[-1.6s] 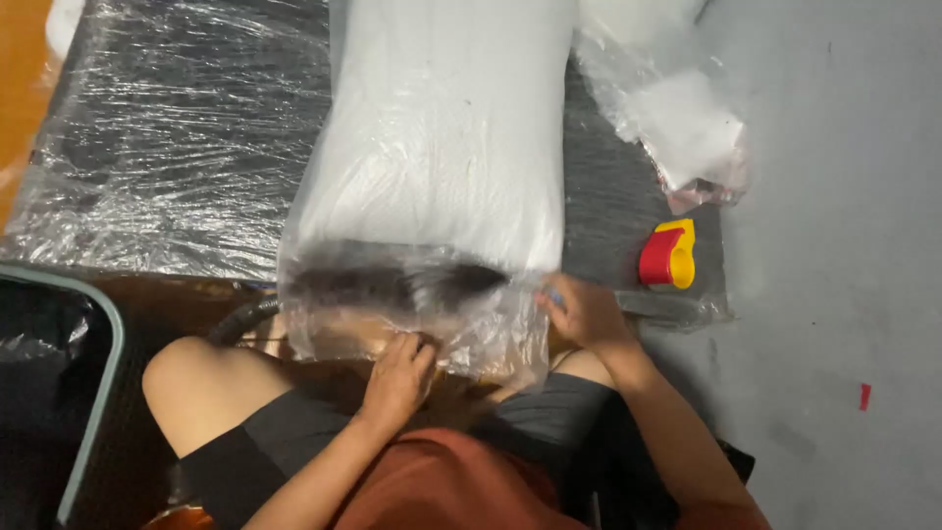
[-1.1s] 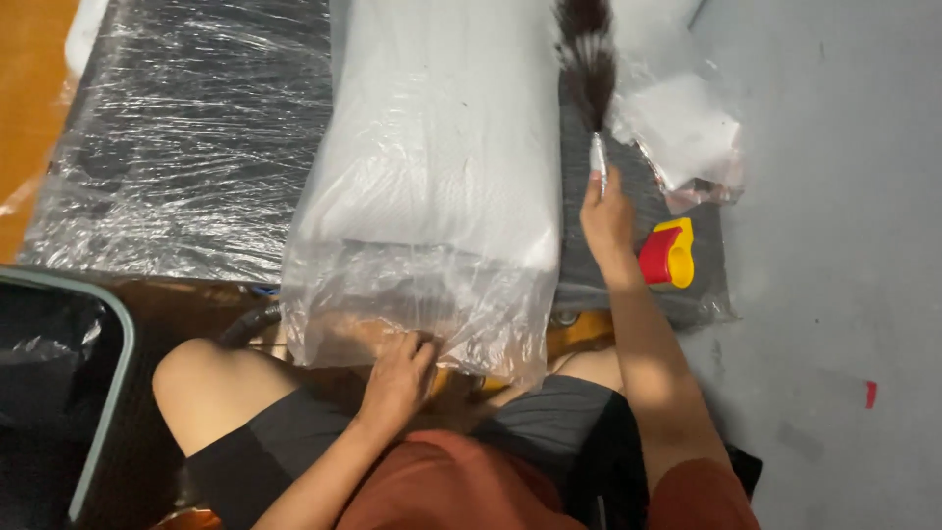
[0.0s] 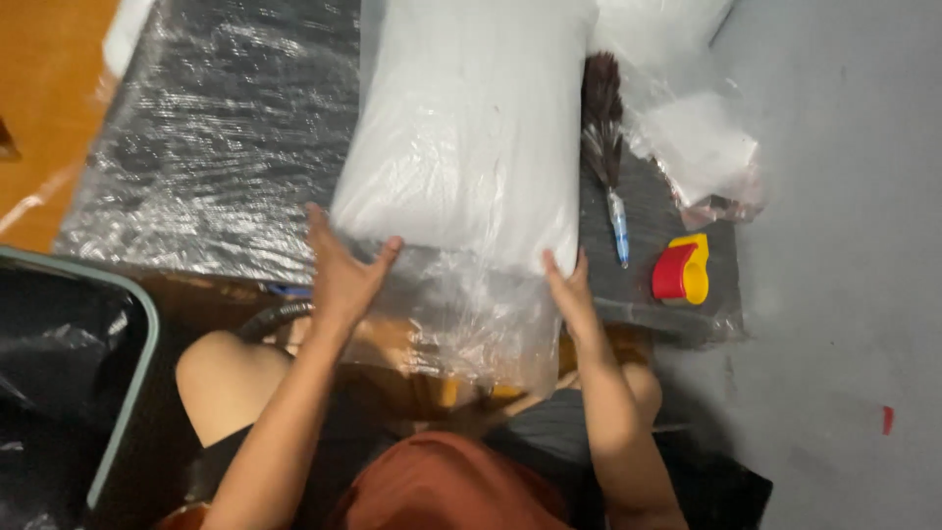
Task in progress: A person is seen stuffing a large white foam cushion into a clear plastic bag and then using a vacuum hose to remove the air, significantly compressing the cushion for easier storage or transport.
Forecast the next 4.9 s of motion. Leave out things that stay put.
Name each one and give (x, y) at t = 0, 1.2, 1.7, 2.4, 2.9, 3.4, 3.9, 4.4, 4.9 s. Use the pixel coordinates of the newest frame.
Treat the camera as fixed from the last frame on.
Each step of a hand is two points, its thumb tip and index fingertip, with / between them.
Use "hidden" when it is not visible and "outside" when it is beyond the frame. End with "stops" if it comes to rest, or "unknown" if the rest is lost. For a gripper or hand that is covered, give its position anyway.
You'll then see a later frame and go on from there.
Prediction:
white cushion in clear plastic bag: (468, 144) (404, 175) (425, 143) (415, 172) (408, 171) (411, 172) (410, 185) (415, 179) (405, 183)
brown feather duster with blue handle: (605, 147) (605, 147) (605, 147) (605, 147) (605, 147) (602, 146) (418, 202) (354, 205) (595, 130)
left hand: (406, 244)/(315, 208) (311, 314)/(325, 306) (410, 252)/(356, 232) (468, 336)/(392, 260) (422, 333)/(397, 294) (438, 383)/(402, 337) (381, 337)/(305, 325) (355, 332)/(334, 324) (327, 334)/(282, 307)
right hand: (544, 247)/(580, 249) (347, 484)/(328, 451) (481, 281)/(546, 242) (424, 404)/(426, 379) (581, 248)/(600, 229) (613, 220)/(620, 214) (537, 283)/(528, 258) (489, 224)/(486, 208) (603, 195)/(608, 184)

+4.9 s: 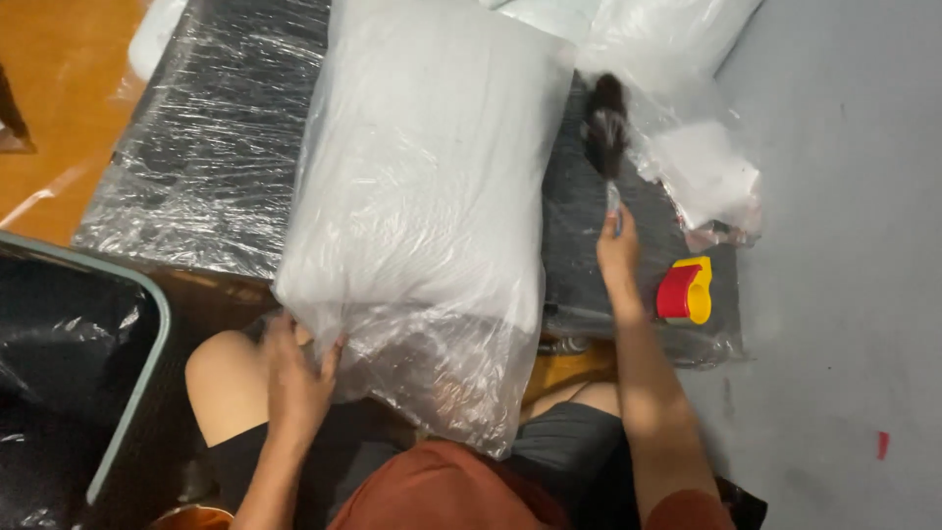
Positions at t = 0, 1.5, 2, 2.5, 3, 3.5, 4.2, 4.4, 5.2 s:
white cushion in clear plastic bag: (424, 191) (429, 189) (416, 198) (431, 182) (435, 176) (437, 171) (433, 178) (436, 175) (477, 164)
brown feather duster with blue handle: (608, 150) (346, 203) (449, 188) (460, 396) (574, 208) (547, 89) (554, 101) (626, 164) (612, 190)
left hand: (338, 337)/(295, 308) (452, 348)/(401, 296) (335, 344)/(325, 329) (306, 237)/(269, 221) (329, 241)/(287, 228) (411, 253)/(354, 201) (460, 299)/(417, 235) (433, 293)/(392, 239) (416, 174)/(369, 153)
right hand: (612, 214)/(617, 204) (466, 208)/(481, 196) (541, 279)/(561, 283) (551, 402)/(568, 389) (603, 324)/(593, 332) (567, 206)/(574, 183) (596, 202)/(601, 179) (633, 240)/(649, 227) (564, 237)/(561, 245)

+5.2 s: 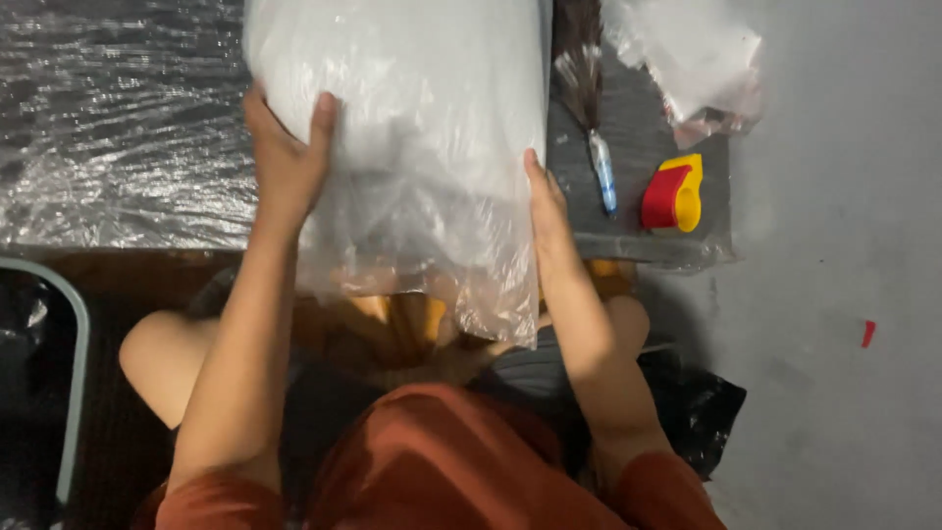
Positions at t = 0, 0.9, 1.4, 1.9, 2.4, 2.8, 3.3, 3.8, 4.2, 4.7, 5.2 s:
white cushion in clear plastic bag: (405, 74) (389, 130) (387, 123) (390, 119) (383, 119) (374, 121) (380, 118) (374, 114) (387, 106) (386, 100) (381, 86)
brown feather duster with blue handle: (583, 81) (583, 81) (583, 81) (583, 81) (583, 81) (583, 81) (583, 81) (477, 85) (422, 118) (402, 281) (523, 123)
left hand: (326, 98)/(265, 75) (293, 279)/(287, 281) (261, 339)/(296, 323) (387, 305)/(387, 301) (393, 317)/(384, 319) (389, 277)/(389, 279) (405, 289)/(402, 290) (410, 295)/(407, 284) (411, 296)/(407, 285) (403, 308)/(398, 296) (406, 298)/(399, 285)
right hand: (529, 153)/(528, 160) (497, 276)/(500, 261) (502, 292)/(508, 265) (503, 291)/(520, 265) (413, 332)/(398, 297) (425, 336)/(412, 315) (587, 178)/(615, 159) (564, 208)/(568, 209) (523, 229)/(538, 218) (525, 288)/(538, 264) (559, 234)/(571, 232)

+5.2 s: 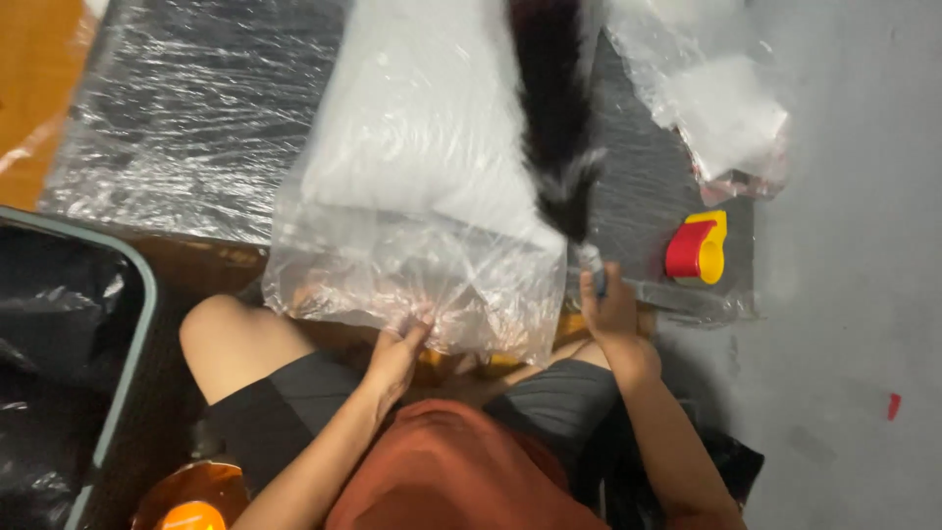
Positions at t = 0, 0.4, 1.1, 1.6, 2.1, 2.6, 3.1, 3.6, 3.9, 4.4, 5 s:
white cushion in clear plastic bag: (442, 125) (446, 107) (447, 111) (447, 119) (458, 139) (457, 123) (454, 145) (453, 154) stops
brown feather duster with blue handle: (562, 169) (627, 95) (632, 147) (629, 150) (629, 150) (629, 150) (629, 150) (629, 150) (629, 150) (629, 150) (653, 115)
left hand: (435, 317)/(429, 305) (434, 318)/(430, 304) (451, 355)/(464, 380) (663, 386)/(649, 366) (552, 370)/(526, 296) (388, 230)/(286, 194) (376, 266)/(330, 234) (396, 273)/(381, 273) (435, 289)/(393, 287) (410, 290)/(389, 286) (409, 294)/(391, 288)
right hand: (585, 274)/(596, 274) (631, 194)/(635, 201) (642, 236)/(663, 223) (525, 278)/(538, 259) (533, 283)/(525, 285) (503, 277)/(516, 276) (487, 308)/(501, 298) (495, 295)/(494, 300) (452, 317)/(474, 300) (632, 260)/(643, 257) (657, 233)/(646, 239)

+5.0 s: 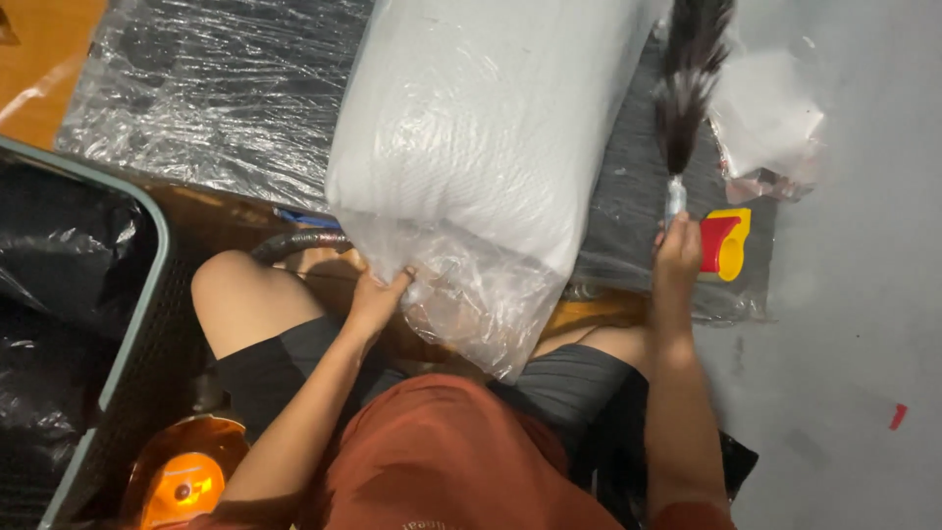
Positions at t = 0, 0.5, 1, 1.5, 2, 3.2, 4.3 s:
white cushion in clear plastic bag: (478, 125) (476, 133) (474, 123) (473, 123) (468, 136) (482, 107) (528, 104)
brown feather duster with blue handle: (684, 103) (533, 190) (667, 113) (550, 42) (473, 272) (674, 176) (674, 176)
left hand: (419, 267)/(401, 259) (419, 271)/(405, 264) (418, 269)/(401, 263) (417, 268)/(404, 263) (416, 275)/(403, 268) (386, 262)/(333, 232) (409, 284)/(405, 226)
right hand: (676, 226)/(663, 232) (587, 305)/(600, 293) (651, 174)/(645, 192) (616, 152)/(629, 160) (571, 314)/(593, 310) (514, 277)/(561, 262) (417, 291)/(413, 217)

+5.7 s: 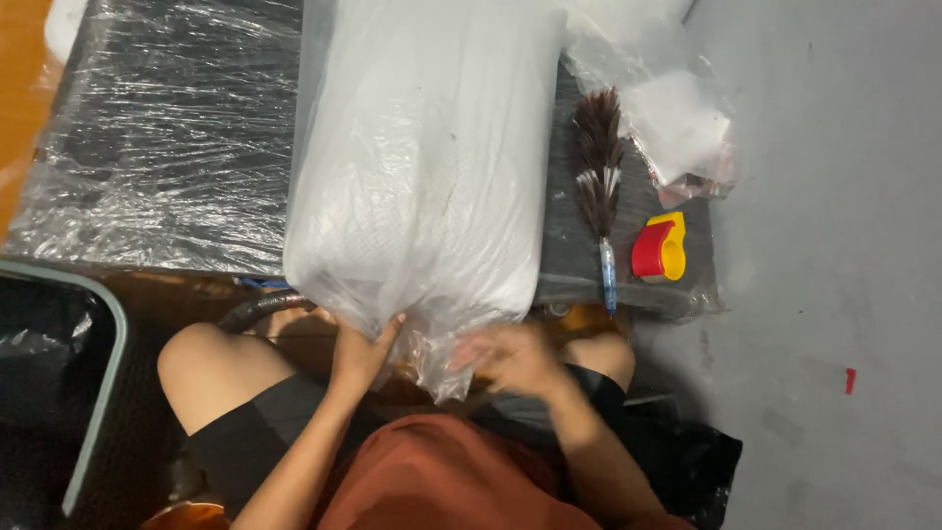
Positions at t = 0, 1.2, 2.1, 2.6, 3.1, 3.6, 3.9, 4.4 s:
white cushion in clear plastic bag: (427, 165) (416, 184) (421, 171) (417, 199) (439, 157) (446, 150) (449, 165) (446, 177)
brown feather duster with blue handle: (601, 191) (510, 201) (331, 275) (580, 160) (583, 167) stops
left hand: (405, 309)/(366, 297) (404, 310)/(361, 296) (397, 321)/(359, 305) (306, 301)/(284, 289) (381, 227)/(321, 205) (410, 314)/(352, 241) (330, 291)/(332, 288) (294, 323)/(263, 319)
right hand: (472, 351)/(457, 343) (532, 311)/(546, 294) (469, 253)/(467, 238) (604, 230)/(620, 208) (526, 238)/(549, 217) (502, 304)/(532, 258) (587, 269)/(581, 263) (504, 354)/(503, 338)

